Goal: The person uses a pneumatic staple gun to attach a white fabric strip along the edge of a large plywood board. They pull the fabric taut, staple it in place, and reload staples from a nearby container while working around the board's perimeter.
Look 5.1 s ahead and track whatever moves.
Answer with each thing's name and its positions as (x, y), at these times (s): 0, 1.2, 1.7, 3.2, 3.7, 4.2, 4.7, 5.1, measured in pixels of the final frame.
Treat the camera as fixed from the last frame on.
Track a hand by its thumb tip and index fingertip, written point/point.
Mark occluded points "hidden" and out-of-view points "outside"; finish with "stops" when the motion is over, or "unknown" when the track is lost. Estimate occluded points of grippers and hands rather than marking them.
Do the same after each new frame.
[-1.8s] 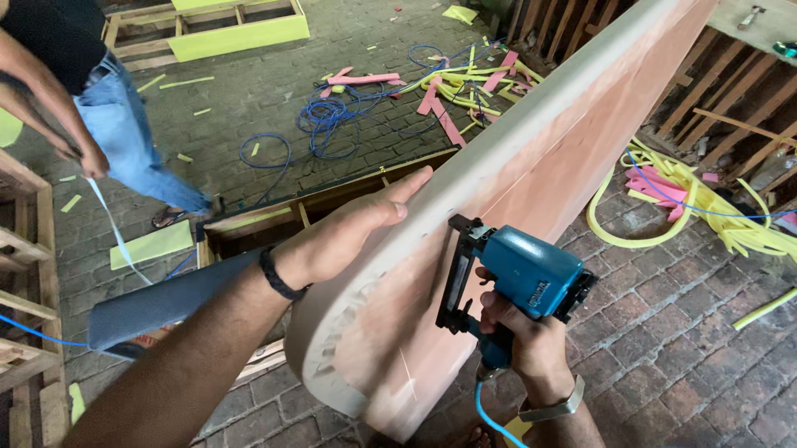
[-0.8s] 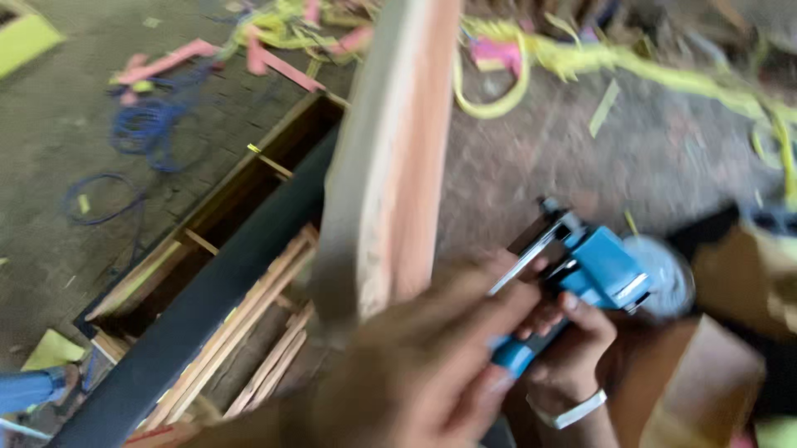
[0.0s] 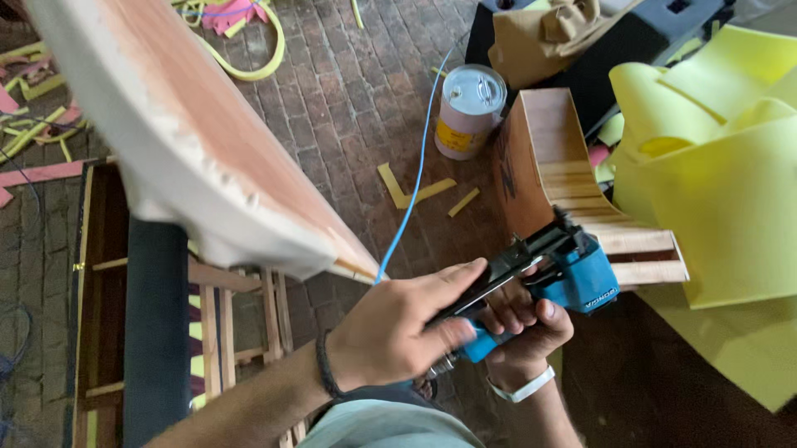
blue pneumatic staple gun: (542, 280) outside outside (313, 340) (299, 325) (342, 347) (329, 337) (262, 322)
white fabric strip: (131, 143) (131, 143) (131, 143) outside outside outside outside outside
left hand: (469, 333)/(476, 259) outside/(336, 440) outside (300, 214)/(309, 214) (276, 208)/(293, 196) (246, 174)/(272, 200) (254, 184)/(266, 204) (279, 186)/(281, 198)
right hand: (548, 305)/(531, 273) outside outside (336, 375)/(335, 309) (283, 354)/(311, 322) (296, 323)/(311, 331) (280, 313)/(303, 323) (217, 295)/(231, 309)

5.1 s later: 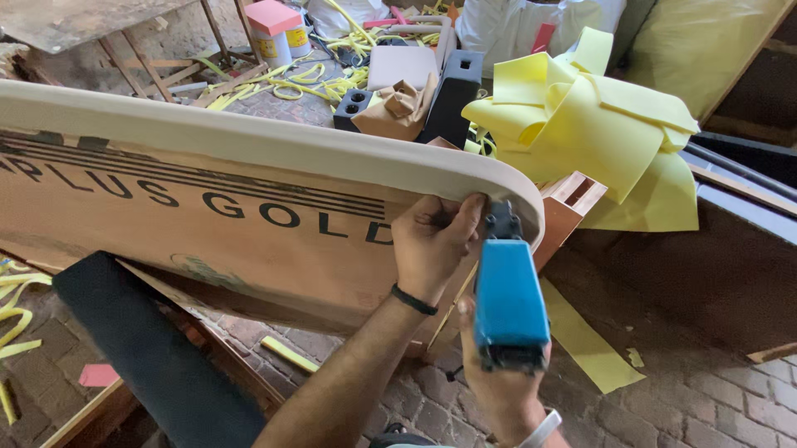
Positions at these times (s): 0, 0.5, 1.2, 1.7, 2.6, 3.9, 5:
blue pneumatic staple gun: (508, 292) (505, 289) (521, 295) (517, 287) (508, 294) (524, 389) (493, 343)
white fabric strip: (330, 152) (331, 155) (329, 154) (312, 143) (321, 150) (354, 148) (441, 173)
left hand: (476, 201)/(472, 213) (477, 205)/(475, 212) (453, 224)/(447, 236) (461, 186)/(436, 158) (435, 204)/(454, 165) (446, 202)/(457, 162) (419, 201)/(433, 164)
right hand: (459, 312)/(472, 315) (459, 306)/(472, 321) (474, 312)/(491, 303) (471, 302)/(491, 301) (462, 307)/(474, 310) (502, 413)/(511, 425) (480, 362)/(491, 353)

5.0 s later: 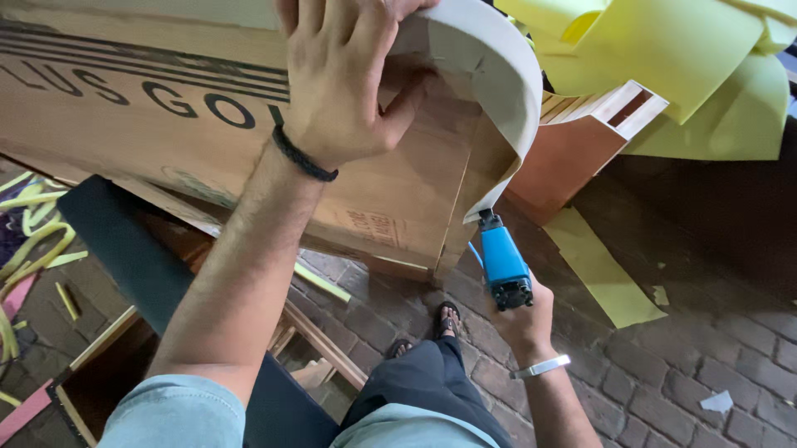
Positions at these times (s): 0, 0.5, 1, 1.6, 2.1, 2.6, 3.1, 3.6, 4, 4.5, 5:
blue pneumatic staple gun: (503, 261) (496, 253) (496, 255) (494, 259) (483, 252) (482, 256) (492, 240) (496, 226) (514, 221) (538, 210) (556, 198)
white fabric strip: (436, 31) (451, 26) (371, 13) (391, 25) (409, 23) (359, 15) (350, 3) (319, 2) outside outside outside
left hand: (408, 78)/(417, 9) (414, 73)/(404, 9) (477, 216)/(463, 210) (477, 206)/(465, 202) (466, 200)/(461, 187) (509, 174)/(492, 161) (490, 156)/(472, 150) (476, 137)/(476, 125) (517, 111)/(503, 103) (507, 109)/(492, 103) (454, 110)/(453, 101)
right hand: (486, 281)/(500, 272) (482, 278)/(495, 264) (489, 284)/(498, 248) (487, 281)/(504, 242) (487, 276)/(491, 240) (485, 282)/(488, 240) (496, 255)/(503, 223) (483, 250)/(507, 210) (509, 246)/(525, 197) (544, 225)/(551, 182) (567, 215)/(569, 167)

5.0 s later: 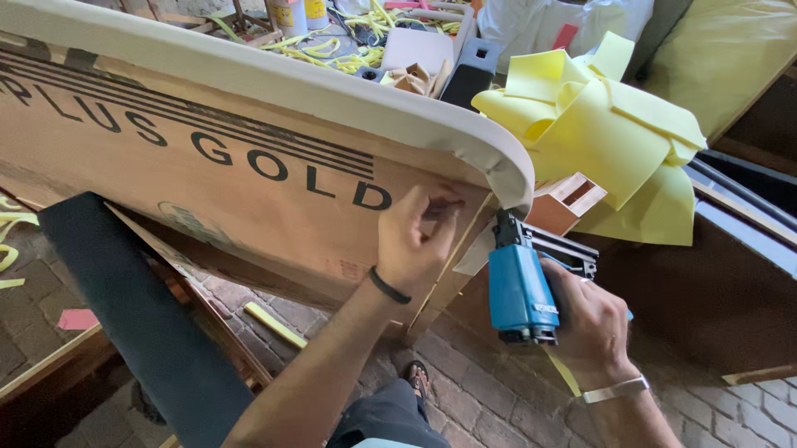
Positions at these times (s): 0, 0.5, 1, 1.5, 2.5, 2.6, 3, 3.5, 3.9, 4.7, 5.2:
blue pneumatic staple gun: (529, 281) (546, 289) (537, 280) (547, 287) (558, 269) (556, 264) (549, 267) (547, 273) (547, 255) (544, 256) (556, 272)
white fabric strip: (342, 97) (348, 102) (349, 104) (349, 102) (341, 102) (338, 100) (329, 94) (329, 94) (313, 85) (309, 82) (314, 88)
left hand: (457, 206)/(456, 199) (511, 207)/(515, 184) (498, 199)/(505, 183) (486, 214)/(499, 198) (500, 194)/(488, 195) (496, 191)/(486, 195) (455, 196)/(458, 201) (493, 156)/(466, 98) (498, 161)/(480, 103) (473, 158)/(477, 104) (464, 162)/(475, 108)
right hand: (538, 296)/(540, 258) (547, 308)/(553, 263) (543, 299)/(548, 252) (552, 307)/(558, 262) (571, 286)/(567, 234) (572, 292)/(567, 230) (572, 312)/(565, 235) (569, 327)/(561, 245) (578, 316)/(568, 226) (566, 306)/(556, 229) (573, 317)/(574, 243)

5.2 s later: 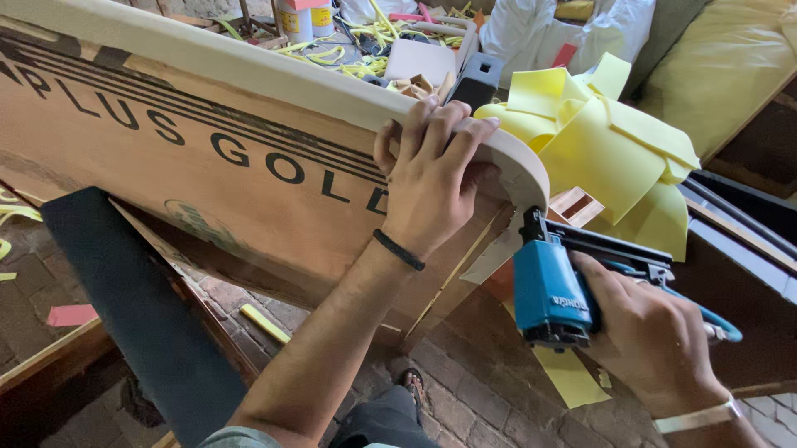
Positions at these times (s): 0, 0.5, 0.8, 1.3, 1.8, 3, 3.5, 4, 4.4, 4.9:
blue pneumatic staple gun: (560, 280) (546, 299) (516, 292) (518, 263) (438, 254) (446, 241) (524, 238) (458, 210) (413, 211) (366, 198)
large plywood board: (230, 174) (230, 174) (230, 174) (197, 155) (212, 167) (230, 149) (261, 157) (240, 154) (232, 151) (223, 148)
white fabric strip: (336, 97) (344, 98) (324, 87) (254, 54) (304, 92) (299, 67) (338, 74) (296, 57) (281, 53) (262, 57)
left hand: (475, 172)/(490, 122) (475, 173)/(491, 123) (479, 162)/(488, 116) (484, 150)/(460, 126) (318, 53)/(297, 77) (369, 103)/(373, 96) (427, 136)/(478, 108) (355, 113)/(381, 83) (326, 104)/(348, 73) (262, 31)/(278, 54)
right hand: (576, 325)/(579, 253) (549, 329)/(561, 268) (515, 329)/(527, 277) (477, 267)/(490, 258) (427, 247)/(441, 229) (428, 247)/(433, 244) (482, 243)/(494, 241) (417, 220)/(436, 207) (381, 228)/(387, 225) (341, 211)/(354, 206)

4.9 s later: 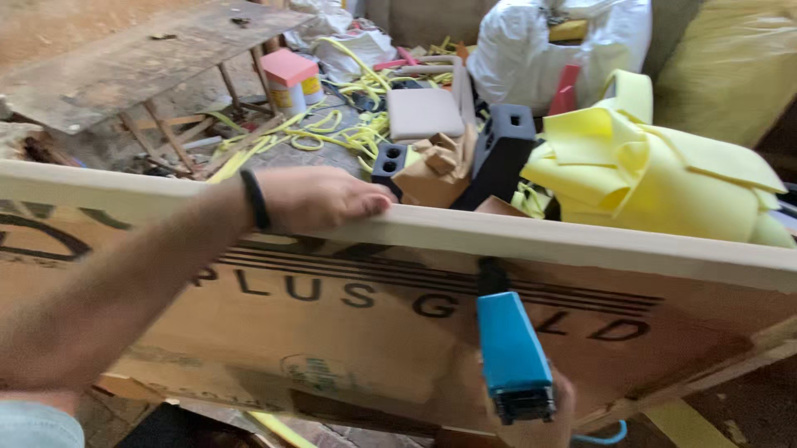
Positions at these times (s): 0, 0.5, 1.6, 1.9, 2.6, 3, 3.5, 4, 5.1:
blue pneumatic staple gun: (513, 346) (583, 328) (673, 362) (529, 173) (433, 290) (457, 268) (394, 256) (373, 251) (282, 244)
large plywood board: (324, 311) (327, 297) (285, 286) (247, 283) (248, 287) (260, 286) (260, 291) (263, 278) (222, 267)
white fabric strip: (374, 224) (384, 206) (335, 204) (295, 187) (267, 168) (287, 167) (285, 166) (262, 155) (218, 148)
left hand: (382, 207)/(384, 212) (373, 223)/(405, 193) (289, 198)/(274, 191) (286, 188)/(266, 181) (312, 175)/(310, 165) (334, 178)/(327, 163) (323, 189)/(332, 173) (240, 144)/(246, 150) (244, 147)/(260, 145)
right hand: (489, 368)/(500, 357) (534, 334)/(560, 321) (560, 309)/(586, 276) (531, 142)/(527, 70) (388, 309)/(412, 312) (421, 279)/(430, 280) (358, 273)/(372, 278) (340, 272)/(362, 284) (265, 263)/(285, 252)

